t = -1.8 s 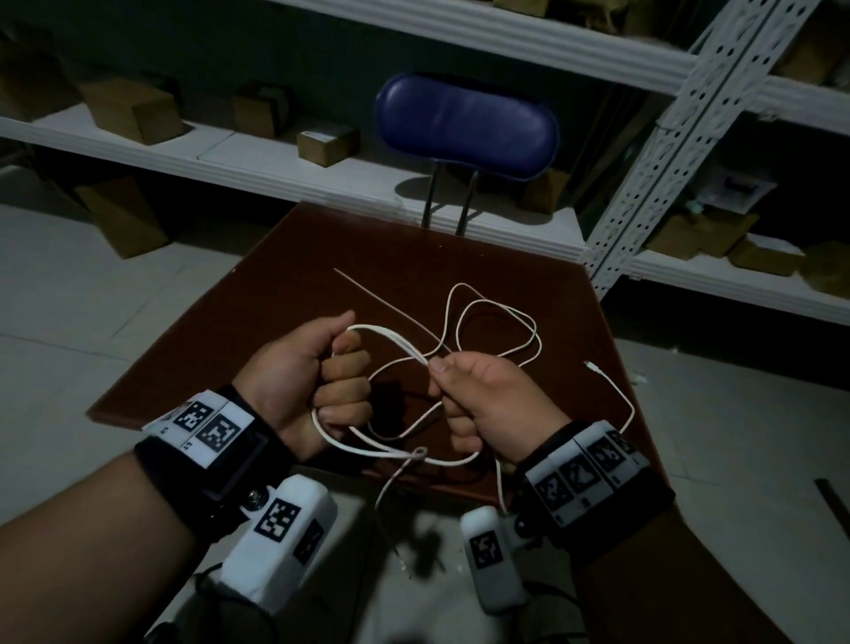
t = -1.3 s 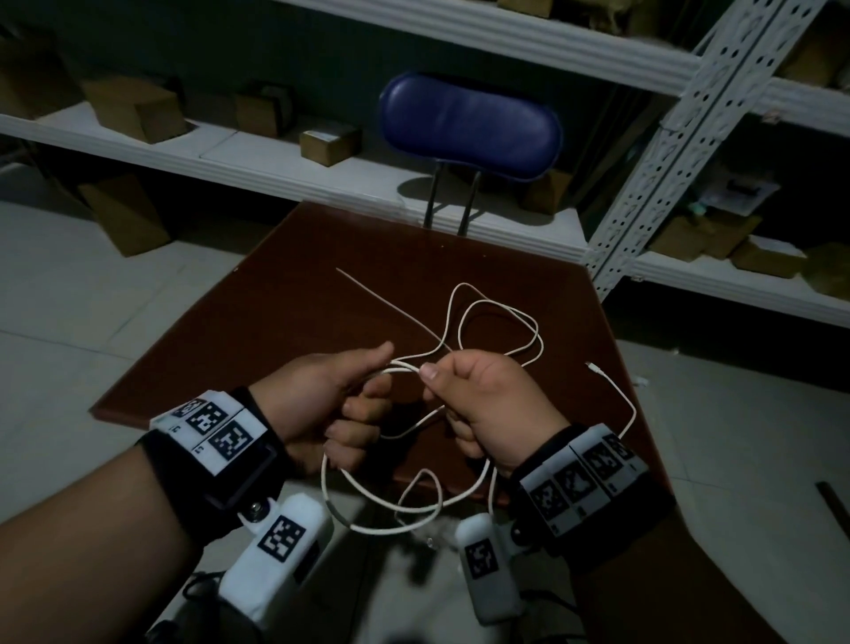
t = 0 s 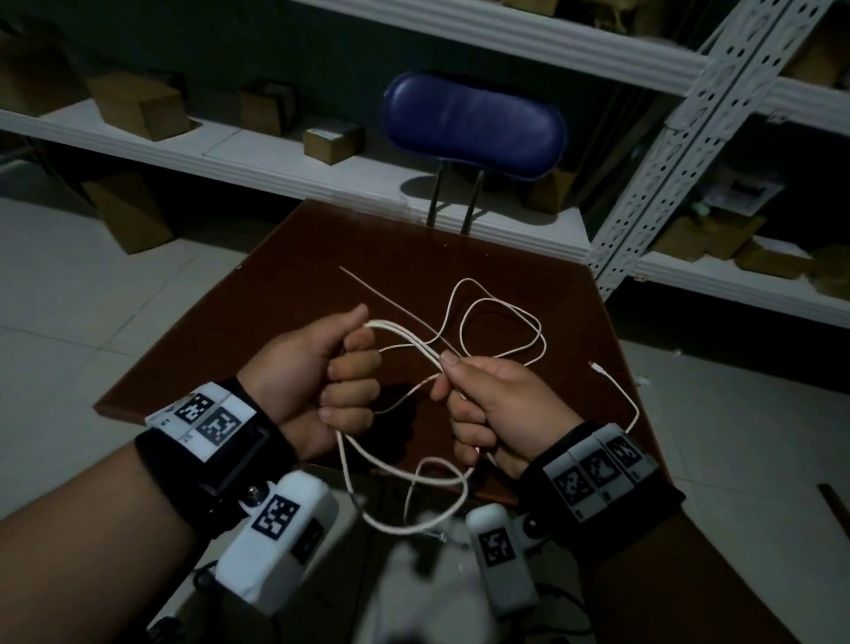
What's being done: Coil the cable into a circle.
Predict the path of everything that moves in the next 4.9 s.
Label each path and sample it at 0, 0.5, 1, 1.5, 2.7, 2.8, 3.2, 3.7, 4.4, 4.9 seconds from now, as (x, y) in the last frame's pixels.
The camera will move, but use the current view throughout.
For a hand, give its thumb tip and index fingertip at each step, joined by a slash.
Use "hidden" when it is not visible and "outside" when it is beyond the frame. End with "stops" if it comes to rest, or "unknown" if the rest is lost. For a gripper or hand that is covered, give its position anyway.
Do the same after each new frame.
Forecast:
white charging cable: (405, 422) (417, 427) (415, 440) (410, 429) (426, 403) (426, 402) (425, 402) (430, 380) (422, 376) (433, 381)
left hand: (368, 308)/(348, 344) (377, 321)/(388, 351) (396, 354)/(399, 375) (372, 311)/(362, 342) (390, 333)/(373, 362) (391, 337)/(371, 367) (401, 369)/(398, 374) (364, 329)/(348, 347) (356, 315)/(350, 354) (391, 353)/(381, 380)
right hand: (442, 353)/(434, 392) (441, 360)/(438, 396) (436, 373)/(440, 410) (426, 375)/(443, 405) (472, 341)/(476, 318) (471, 340)/(467, 322) (468, 340)/(463, 329) (482, 330)/(478, 323) (503, 309)/(512, 357) (510, 306)/(515, 348)

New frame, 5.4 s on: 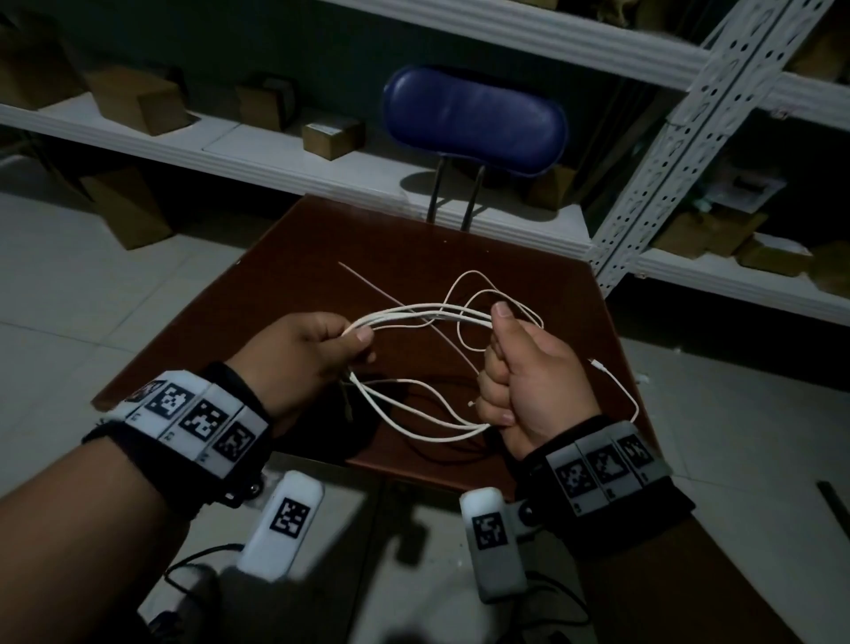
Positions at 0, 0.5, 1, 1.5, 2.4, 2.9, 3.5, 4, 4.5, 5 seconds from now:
white charging cable: (428, 370) (410, 361) (389, 354) (410, 352) (437, 345) (432, 344) (432, 338) (452, 335) (445, 328) (464, 332)
left hand: (374, 331)/(369, 364) (344, 311)/(319, 337) (312, 303)/(280, 336) (337, 312)/(309, 342) (375, 321)/(351, 346) (369, 305)/(350, 340) (338, 303)/(356, 332) (377, 292)/(374, 329) (361, 300)/(338, 335) (384, 301)/(354, 328)
right hand: (502, 305)/(516, 354) (492, 307)/(481, 337) (441, 351)/(438, 372) (490, 311)/(476, 341) (526, 299)/(515, 333) (529, 303)/(513, 336) (525, 307)/(500, 338) (547, 299)/(527, 336) (538, 292)/(521, 313) (564, 282)/(540, 303)

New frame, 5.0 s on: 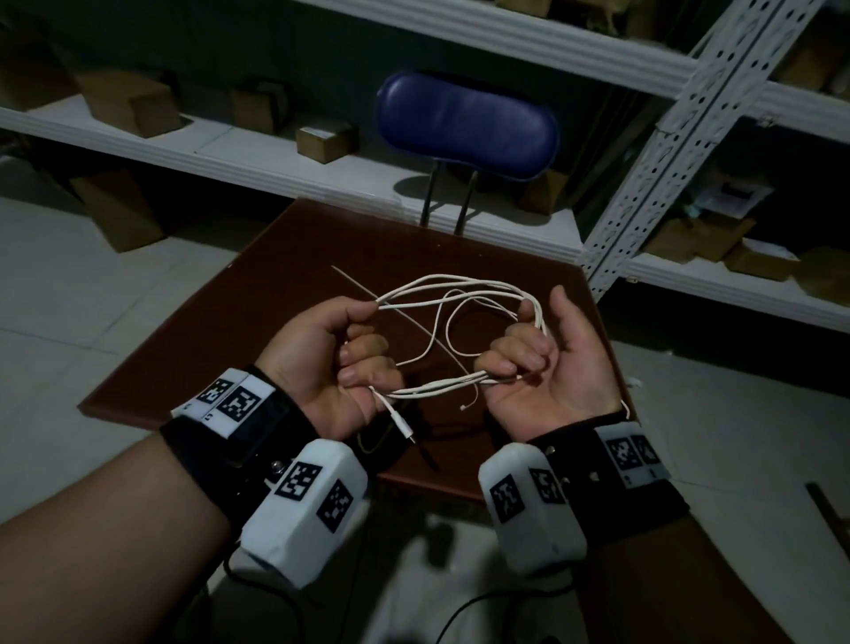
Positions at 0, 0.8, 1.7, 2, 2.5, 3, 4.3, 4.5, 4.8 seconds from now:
white charging cable: (454, 336) (425, 311) (486, 317) (470, 321) (441, 358) (430, 347) (430, 392) (430, 400) (423, 414)
left hand: (375, 305)/(345, 332) (350, 305)/(339, 337) (428, 345)/(433, 407) (399, 336)/(421, 344) (402, 324)/(388, 354) (383, 322)/(368, 349) (372, 329)/(360, 356) (369, 320)/(367, 344) (388, 343)/(378, 367)
right hand: (554, 286)/(530, 308) (499, 310)/(484, 318) (573, 303)/(557, 328) (552, 310)/(537, 336) (523, 316)/(503, 336) (505, 307)/(491, 335) (466, 339)/(450, 355) (461, 353)/(445, 372) (443, 367)/(438, 389)

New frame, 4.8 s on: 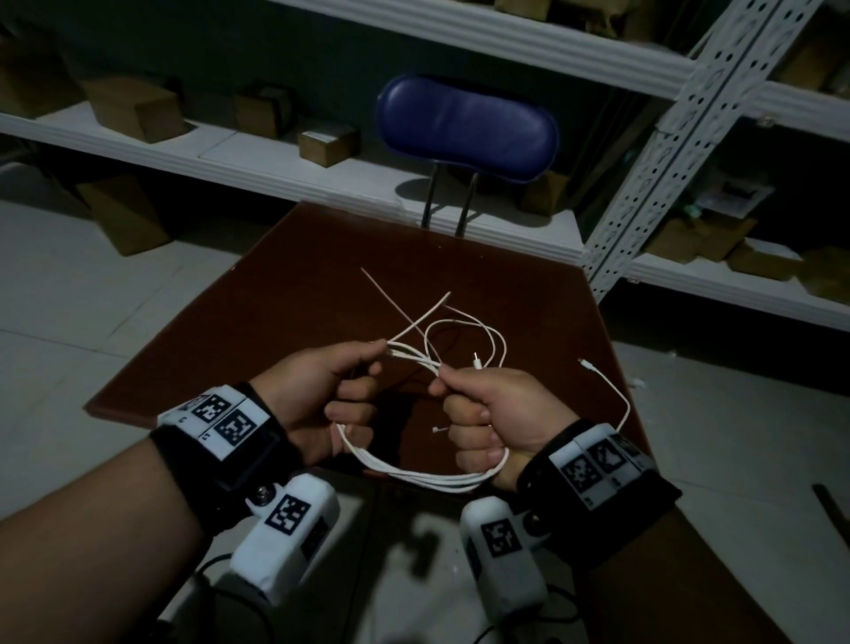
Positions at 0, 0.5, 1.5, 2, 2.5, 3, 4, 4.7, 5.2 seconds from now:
white charging cable: (422, 413) (419, 389) (416, 412) (414, 415) (398, 449) (401, 453) (405, 458) (396, 482) (397, 477)
left hand: (388, 343)/(377, 366) (366, 320)/(351, 351) (404, 366)/(373, 387) (406, 379)/(368, 397) (416, 385)/(396, 407) (424, 407)/(406, 427) (416, 377)/(399, 417) (416, 389)/(417, 418) (411, 392)/(410, 419)
right hand: (443, 367)/(437, 388) (468, 337)/(469, 359) (461, 347)/(484, 366) (487, 323)/(471, 336) (455, 341)/(443, 355) (461, 339)/(457, 357) (473, 325)/(447, 344) (441, 351)/(419, 355) (448, 345)/(428, 366)

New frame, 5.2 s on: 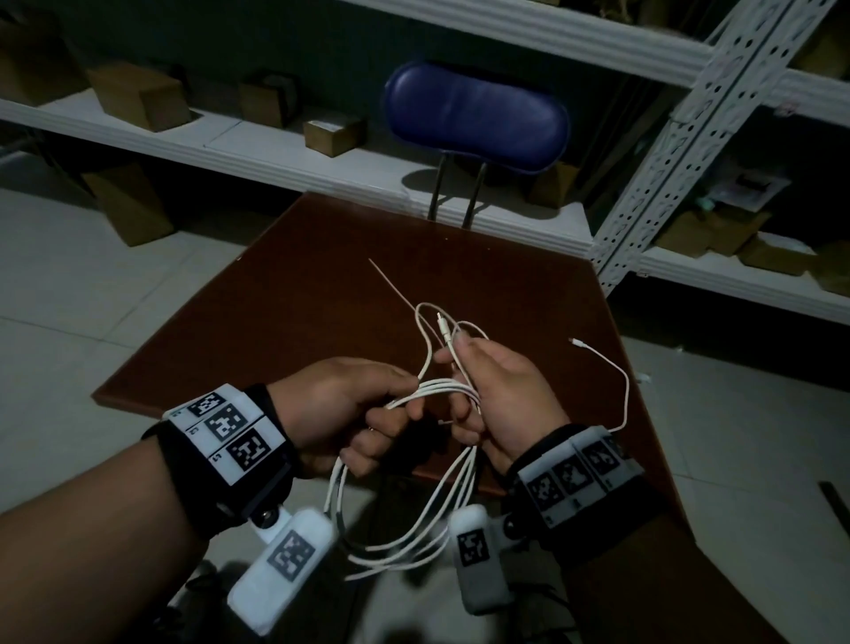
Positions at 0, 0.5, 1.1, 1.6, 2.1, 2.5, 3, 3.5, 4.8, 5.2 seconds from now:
white charging cable: (405, 469) (411, 464) (399, 497) (383, 426) (409, 395) (430, 398) (423, 434) (417, 400) (450, 393) (430, 418)
left hand: (420, 383)/(420, 411) (403, 325)/(428, 416) (429, 393)/(395, 429) (381, 323)/(367, 358) (370, 302)/(362, 336) (387, 335)/(405, 347) (398, 321)/(403, 383) (372, 292)/(356, 355) (389, 324)/(430, 385) (426, 368)/(410, 410)
right hand: (457, 336)/(437, 358) (432, 373)/(435, 376) (422, 401)/(406, 382) (442, 365)/(441, 383) (443, 341)/(445, 356) (488, 313)/(474, 348) (453, 341)/(450, 378) (470, 331)/(471, 366) (498, 326)/(496, 352) (455, 346)/(455, 381)

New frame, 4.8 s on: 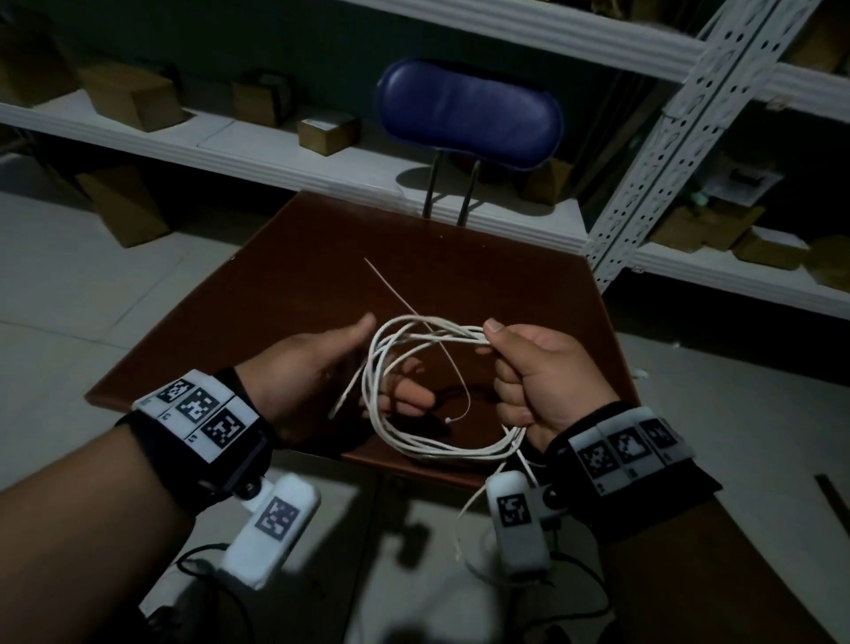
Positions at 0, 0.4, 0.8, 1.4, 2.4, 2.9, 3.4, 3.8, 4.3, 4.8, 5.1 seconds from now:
white charging cable: (442, 389) (422, 415) (408, 381) (404, 422) (411, 395) (413, 410) (392, 391) (394, 357) (387, 358) (398, 354) (409, 348)
left hand: (380, 321)/(422, 381) (417, 365)/(402, 407) (358, 296)/(344, 332) (387, 342)/(410, 387) (366, 308)/(354, 356) (373, 305)/(379, 373) (354, 285)/(326, 337) (320, 265)/(302, 326) (301, 253)/(282, 330) (317, 271)/(300, 337) (326, 277)/(317, 349)
right hand: (490, 322)/(488, 348) (447, 342)/(447, 377) (453, 335)/(446, 383) (457, 337)/(460, 374) (455, 330)/(458, 373) (446, 340)/(452, 382) (425, 354)/(426, 385) (460, 320)/(453, 348) (416, 356)/(432, 367) (439, 341)/(432, 350) (463, 325)/(459, 335)

